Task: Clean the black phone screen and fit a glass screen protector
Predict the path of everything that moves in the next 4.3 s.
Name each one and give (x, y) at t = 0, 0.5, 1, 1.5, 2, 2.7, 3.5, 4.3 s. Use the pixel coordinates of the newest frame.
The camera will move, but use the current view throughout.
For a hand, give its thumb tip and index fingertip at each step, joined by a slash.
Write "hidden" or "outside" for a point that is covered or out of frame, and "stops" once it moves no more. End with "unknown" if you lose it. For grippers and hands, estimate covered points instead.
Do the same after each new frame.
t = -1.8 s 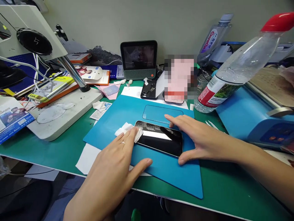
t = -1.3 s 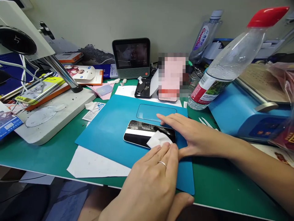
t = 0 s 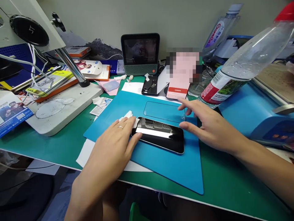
white cleaning wipe: (130, 118) (123, 122) (134, 129) (130, 129) (126, 130) (115, 123) (122, 115) (122, 115)
glass screen protector: (164, 112) (164, 111) (169, 111) (166, 114) (164, 120) (162, 125) (162, 134) (161, 134)
left hand: (140, 132)/(136, 117) (126, 119)/(129, 114) (134, 122)/(139, 123) (125, 132)/(129, 135) (115, 125)/(115, 133) (110, 117)/(111, 119) (152, 150)/(150, 113) (152, 141)/(151, 117)
right hand: (180, 124)/(175, 99) (176, 119)/(177, 98) (182, 118)/(178, 107) (186, 119)/(178, 119) (179, 129)/(172, 122) (172, 138)/(167, 111) (172, 141)/(164, 116) (172, 146)/(162, 116)

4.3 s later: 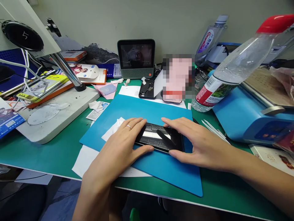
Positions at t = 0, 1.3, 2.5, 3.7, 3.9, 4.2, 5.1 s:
left hand: (151, 144)/(149, 120) (141, 138)/(139, 118) (140, 139)/(137, 116) (142, 140)/(141, 121) (142, 140)/(141, 119) (142, 140)/(141, 120) (136, 141)/(138, 116)
right hand: (170, 149)/(160, 118) (168, 157)/(160, 116) (171, 145)/(163, 116) (171, 148)/(163, 115) (171, 147)/(164, 116) (170, 146)/(163, 116) (171, 133)/(161, 123)

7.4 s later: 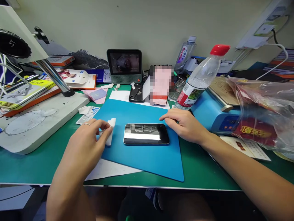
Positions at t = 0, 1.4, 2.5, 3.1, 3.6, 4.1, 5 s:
white cleaning wipe: (110, 131) (158, 127) (157, 136) (131, 134) (137, 134) (157, 138) (151, 138)
left hand: (114, 127)/(111, 132) (166, 136)/(162, 131) (176, 161)/(162, 137) (133, 153)/(135, 135) (141, 155)/(139, 134) (165, 162)/(161, 139) (148, 162)/(150, 150)
right hand: (166, 118)/(159, 122) (166, 118)/(158, 119) (163, 116)/(157, 117) (159, 120)/(154, 119) (156, 122)/(151, 119) (157, 124)/(151, 120) (157, 125)/(150, 121)

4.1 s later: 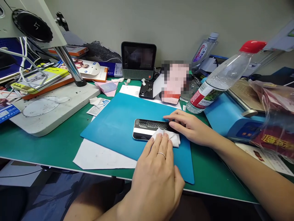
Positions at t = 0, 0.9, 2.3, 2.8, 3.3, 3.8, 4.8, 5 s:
white cleaning wipe: (168, 137) (162, 136) (163, 138) (160, 137) (140, 136) (160, 138) (127, 128) (127, 124)
left hand: (176, 163)/(173, 139) (159, 160)/(160, 149) (165, 166)/(164, 143) (158, 162)/(157, 157) (136, 159)/(137, 154) (158, 158)/(157, 156) (118, 126)/(123, 127) (118, 122)/(121, 120)
right hand: (170, 123)/(162, 119) (170, 124)/(161, 119) (170, 124)/(161, 118) (172, 124)/(162, 118) (170, 124)/(162, 118) (170, 124)/(162, 118) (170, 123)/(162, 119) (168, 129)/(161, 120)

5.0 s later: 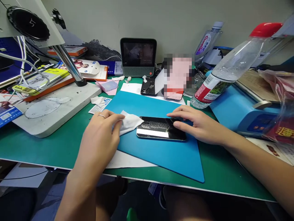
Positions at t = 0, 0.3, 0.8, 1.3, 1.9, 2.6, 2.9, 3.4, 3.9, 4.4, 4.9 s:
white cleaning wipe: (130, 122) (140, 123) (128, 123) (132, 123) (137, 124) stops
glass screen protector: (161, 128) (161, 128) (165, 128) (164, 127) (164, 127) (149, 129) stops
black smartphone: (161, 129) (161, 128) (165, 129) (163, 127) (151, 130) stops
left hand: (120, 120)/(124, 117) (135, 121)/(140, 117) (121, 118)/(127, 120) (149, 134)/(141, 108) (148, 136)/(142, 107) (149, 135)/(144, 112) (149, 135)/(145, 113) (149, 136)/(141, 109) (149, 135)/(143, 108) (148, 135)/(144, 111) (148, 136)/(145, 118)
right hand: (174, 125)/(165, 116) (172, 143)/(165, 118) (174, 140)/(166, 119) (166, 127)/(160, 119) (148, 117)/(144, 120) (143, 115)/(146, 121) (143, 115)/(145, 120) (144, 114)/(143, 121) (142, 113)/(144, 124) (140, 115)/(145, 123) (143, 118)/(145, 122)

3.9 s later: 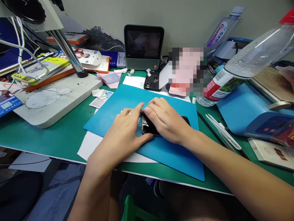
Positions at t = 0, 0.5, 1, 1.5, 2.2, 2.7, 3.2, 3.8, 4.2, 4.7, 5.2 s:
white cleaning wipe: (140, 120) (140, 120) (140, 120) (140, 120) (140, 120) (140, 120) (140, 120) (140, 120) (134, 119) (163, 120) (160, 133)
glass screen protector: (152, 126) (152, 127) (151, 126) (152, 126) (156, 126) (164, 127) (174, 121) (169, 107) (167, 107) stops
black smartphone: (153, 127) (153, 128) (153, 128) (153, 128) (156, 128) (163, 130) (175, 128) stops
left hand: (151, 132)/(146, 104) (151, 132)/(147, 107) (150, 132)/(148, 115) (150, 133)/(148, 108) (151, 132)/(151, 106) (157, 132)/(150, 101) (149, 114)/(144, 106) (137, 111)/(135, 102) (132, 114)/(130, 117) (155, 127)/(158, 127) (151, 128)/(155, 133)
right hand: (146, 109)/(147, 120) (144, 111)/(148, 119) (147, 114)/(148, 118) (150, 113)/(146, 116) (149, 114)/(147, 116) (153, 117)/(149, 114) (182, 116)/(173, 114) (186, 99)/(180, 104) (180, 102)/(173, 94) (174, 115)/(164, 107) (164, 141)/(149, 127)

